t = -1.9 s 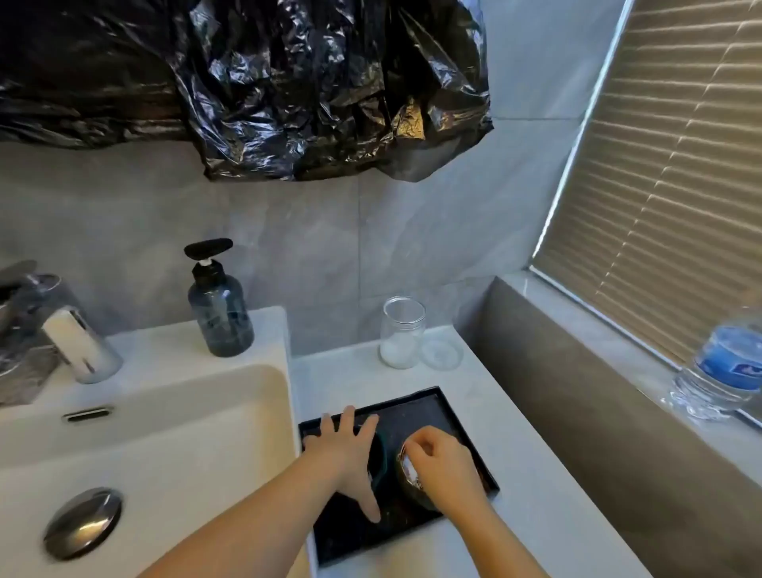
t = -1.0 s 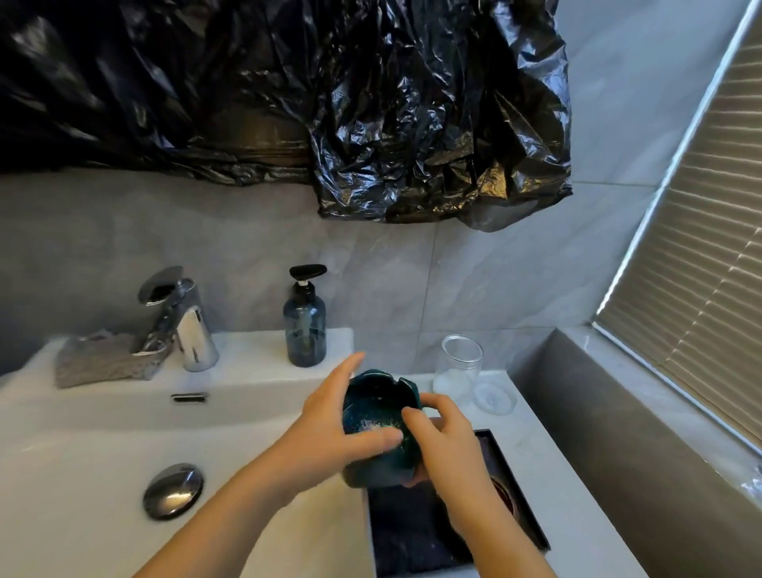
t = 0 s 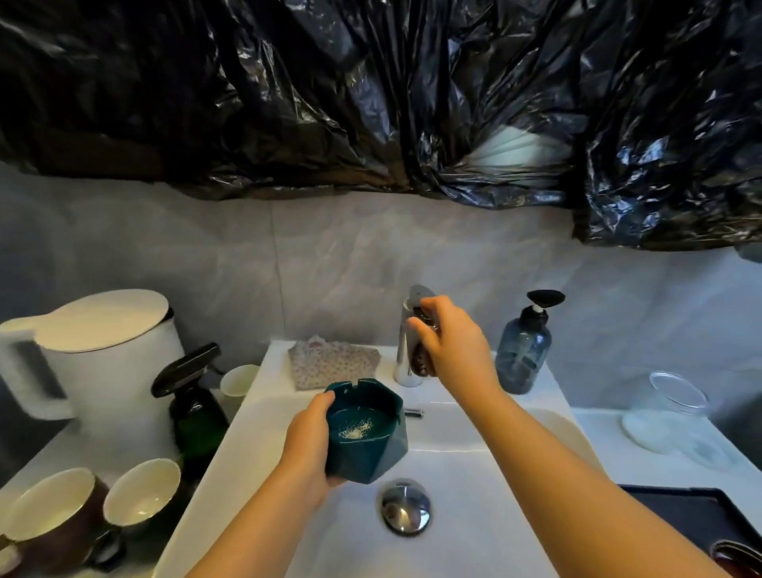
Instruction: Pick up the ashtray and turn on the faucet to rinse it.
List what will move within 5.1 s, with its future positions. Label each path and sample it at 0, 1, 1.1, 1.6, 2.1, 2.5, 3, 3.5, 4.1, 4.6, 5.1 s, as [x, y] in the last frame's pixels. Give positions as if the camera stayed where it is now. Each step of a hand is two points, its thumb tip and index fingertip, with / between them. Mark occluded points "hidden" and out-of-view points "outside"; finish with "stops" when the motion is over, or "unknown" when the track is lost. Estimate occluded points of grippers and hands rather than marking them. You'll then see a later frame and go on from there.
teal faceted ashtray: [364, 430] [338, 444] [322, 441] [287, 424] [397, 446] [402, 465] [408, 463] [414, 474] [441, 480] [449, 478] [416, 468]
gray speckled cloth: [333, 364] [333, 364] [333, 364] [334, 368] [467, 458] [461, 460] [469, 462] [466, 461] [505, 452] [502, 453] [452, 454]
left hand: [339, 393]/[351, 400] [312, 404]/[317, 413] [293, 398]/[298, 408] [257, 387]/[262, 394] [370, 405]/[374, 416] [382, 425]/[392, 433] [383, 419]/[382, 426] [393, 423]/[388, 434] [438, 444]/[427, 427] [440, 443]/[434, 430] [403, 425]/[392, 424]
right hand: [410, 312]/[420, 296] [419, 419]/[410, 425] [362, 430]/[352, 438] [340, 381]/[341, 379] [471, 422]/[459, 431] [467, 425]/[463, 431] [477, 427]/[474, 430] [454, 427]/[459, 428] [512, 421]/[509, 421] [510, 421]/[509, 422] [447, 436]/[451, 449]

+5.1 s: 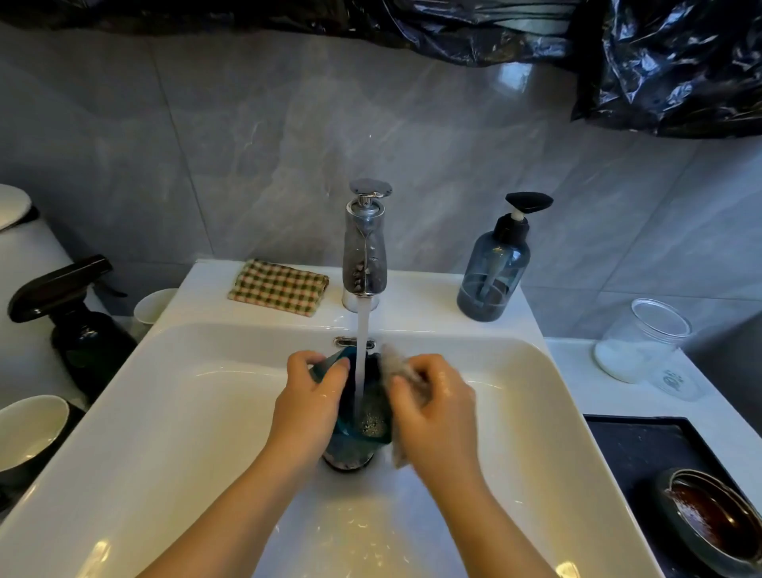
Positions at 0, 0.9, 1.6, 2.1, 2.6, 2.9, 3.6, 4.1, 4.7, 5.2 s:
teal faceted ashtray: [357, 403] [352, 409] [353, 405] [355, 417] [367, 410] [394, 411] [374, 400] [373, 396] [357, 409] [348, 425]
gray speckled cloth: [400, 387] [376, 413] [355, 411] [384, 406] [423, 423] [423, 411] [423, 384] [429, 382] [384, 351] [354, 368]
left hand: [343, 355]/[332, 354] [352, 383]/[345, 376] [341, 370]/[335, 353] [348, 376]/[343, 359] [347, 387]/[354, 377] [376, 375]/[382, 365] [407, 441]/[402, 394] [420, 428]/[391, 412] [333, 340]/[359, 356] [340, 352]/[364, 367]
right hand: [392, 368]/[396, 383] [331, 401]/[342, 409] [351, 411]/[336, 442] [409, 358]/[395, 379] [387, 387]/[395, 381] [419, 386]/[411, 378] [389, 387]/[391, 370] [392, 370]/[400, 363] [387, 359]/[375, 327] [358, 370]/[335, 350]

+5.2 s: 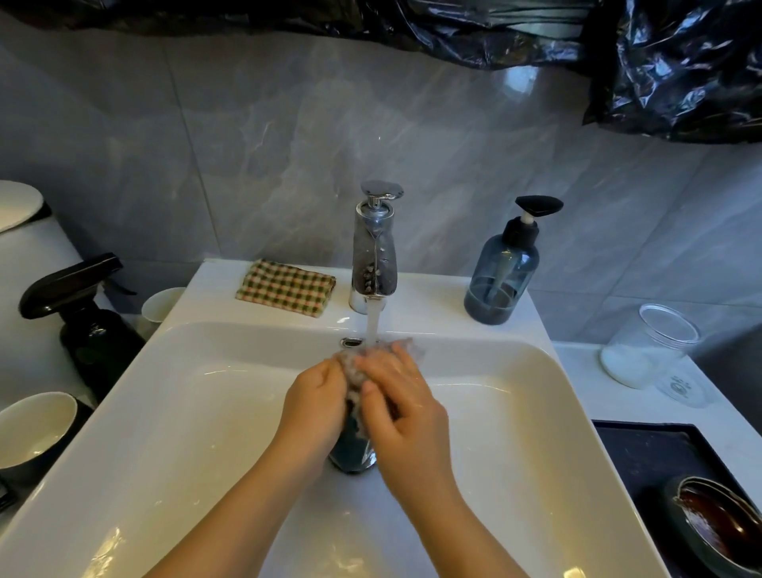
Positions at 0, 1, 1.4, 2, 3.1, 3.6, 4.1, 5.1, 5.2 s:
teal faceted ashtray: [355, 427] [355, 383] [350, 386] [355, 368] [364, 403] [365, 388] [363, 398] [352, 368] [351, 375]
gray speckled cloth: [363, 369] [387, 346] [367, 337] [400, 392] hidden [405, 435] [399, 420] [373, 410] [374, 410]
left hand: [348, 353]/[372, 368] [334, 334]/[360, 344] [324, 340]/[355, 348] [311, 338]/[354, 340] [354, 330]/[376, 344] [352, 354]/[370, 359] [374, 337]/[389, 370] [350, 341]/[384, 354] [347, 337]/[389, 359]
right hand: [367, 371]/[344, 351] [379, 350]/[374, 309] [366, 351]/[345, 320] [396, 349]/[378, 340] [394, 344]/[373, 323] [407, 345]/[353, 370] [367, 359]/[357, 353] [346, 379]/[345, 373] [345, 378]/[340, 384]

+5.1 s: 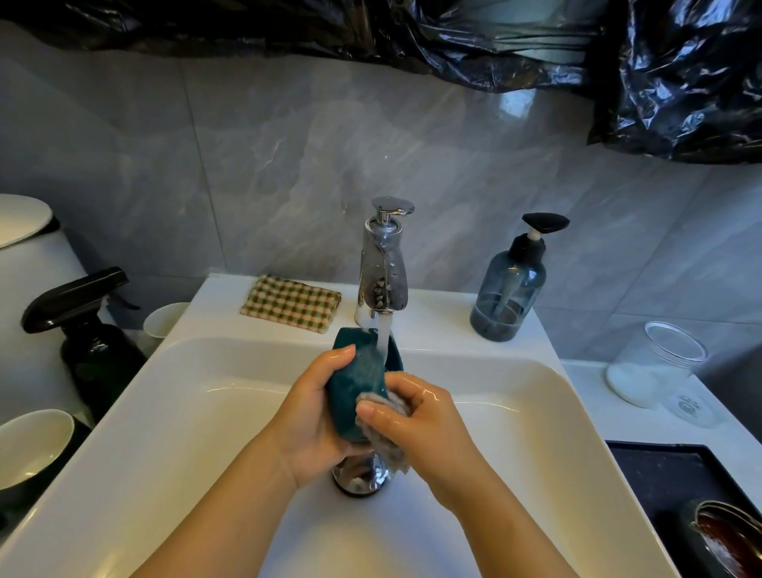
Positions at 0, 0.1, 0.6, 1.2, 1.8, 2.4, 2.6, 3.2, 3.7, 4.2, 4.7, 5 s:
teal faceted ashtray: [361, 385] [360, 392] [372, 412] [373, 438] [372, 439] [366, 439] [367, 424] [382, 403] [389, 402] [416, 383] [455, 386] [449, 394]
gray speckled cloth: [383, 429] [385, 429] [410, 388] [394, 398] [382, 419] [377, 422] [398, 410] [442, 460] [445, 443] [479, 393] [524, 388] [518, 392]
left hand: [359, 357]/[393, 370] [356, 353]/[398, 376] [362, 366]/[400, 385] [386, 384]/[384, 391] [378, 390]/[384, 401] [378, 377]/[368, 389] [367, 369]/[357, 378] [361, 373]/[382, 377] [363, 393]/[367, 378] [382, 381]/[390, 359] [422, 404]/[403, 350] [421, 425]/[409, 366]
right hand: [355, 396]/[355, 389] [354, 395]/[350, 401] [388, 377]/[404, 359] [381, 378]/[389, 373] [373, 387]/[389, 394] [359, 419]/[355, 405] [410, 387]/[403, 383] [414, 359]/[402, 398] [399, 375]/[409, 369] [422, 409]/[433, 351] [487, 411]/[471, 351] [474, 412]/[468, 354]

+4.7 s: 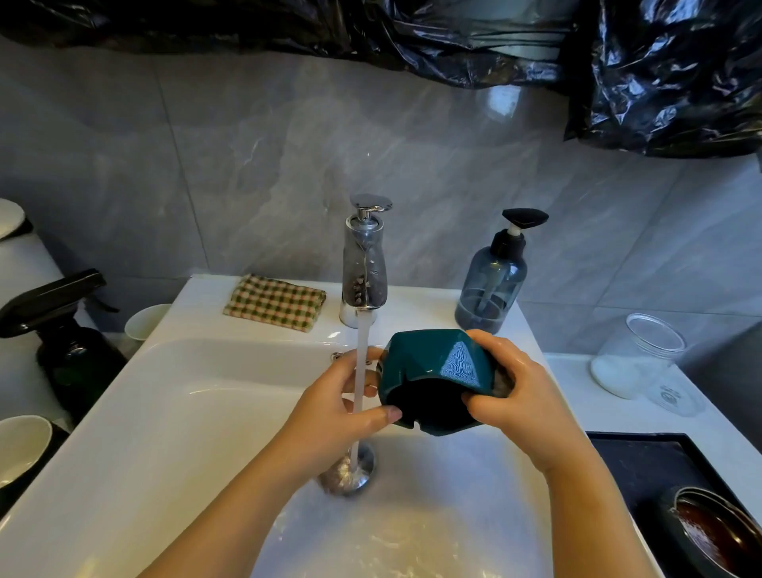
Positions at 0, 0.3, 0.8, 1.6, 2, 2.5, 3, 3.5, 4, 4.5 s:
teal faceted ashtray: [436, 381] [430, 390] [436, 392] [479, 414] [474, 430] [496, 434] [481, 429] [459, 434] [469, 439] [727, 456]
gray speckled cloth: [502, 381] [497, 386] [505, 397] [561, 425] [547, 476] [569, 445] [542, 469] [543, 428] [552, 484] outside
left hand: [405, 400]/[385, 347] [404, 421]/[391, 362] [418, 424]/[405, 353] [431, 482]/[422, 377] [453, 447]/[427, 386] [463, 422]/[454, 436] [456, 416]/[440, 426] [433, 422]/[425, 435] [438, 419]/[428, 439] [672, 435]/[656, 446]
right hand: [467, 406]/[450, 346] [455, 407]/[448, 349] [460, 401]/[457, 357] [502, 421]/[499, 353] [518, 429]/[518, 362] [567, 386]/[563, 387] [516, 424]/[525, 420] [511, 407]/[503, 419] [536, 401]/[519, 413] [759, 405]/[741, 436]

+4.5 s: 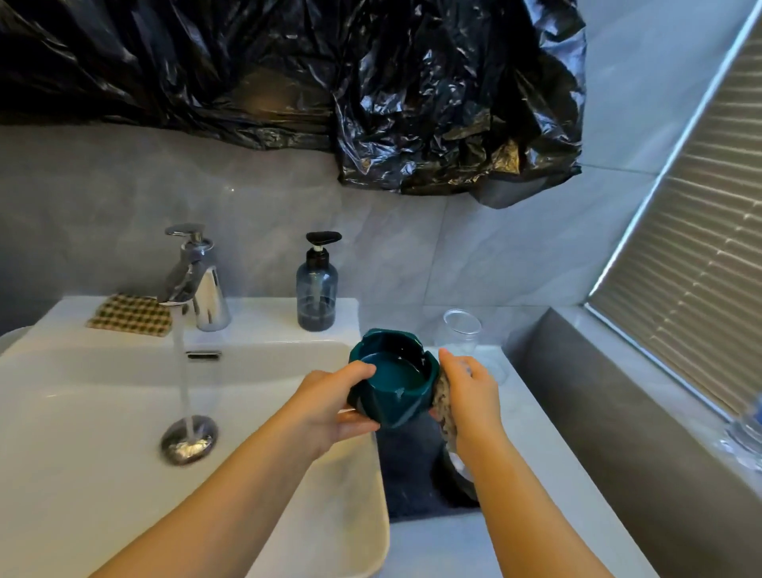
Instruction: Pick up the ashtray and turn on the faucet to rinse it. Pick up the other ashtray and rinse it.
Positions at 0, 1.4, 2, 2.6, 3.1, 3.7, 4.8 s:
teal faceted ashtray: [393, 378] [421, 429] [411, 426] [400, 424] stops
round brown ashtray: [460, 473] [485, 449] [317, 394] [212, 394] [208, 408] [187, 411] [188, 410]
gray speckled cloth: [444, 408] [527, 444] [375, 406] [259, 390] [264, 383] hidden [183, 402]
left hand: [377, 372]/[373, 382] [420, 432]/[396, 432] [289, 371]/[291, 377] [192, 383]/[186, 375] [188, 385]/[186, 382] [187, 384]/[184, 375] [181, 383]/[181, 381]
right hand: [438, 350]/[432, 372] [508, 448]/[513, 439] [348, 370]/[359, 372] [266, 350]/[272, 354] [265, 353]/[273, 345] [190, 403]/[187, 403] [175, 398]/[175, 396]

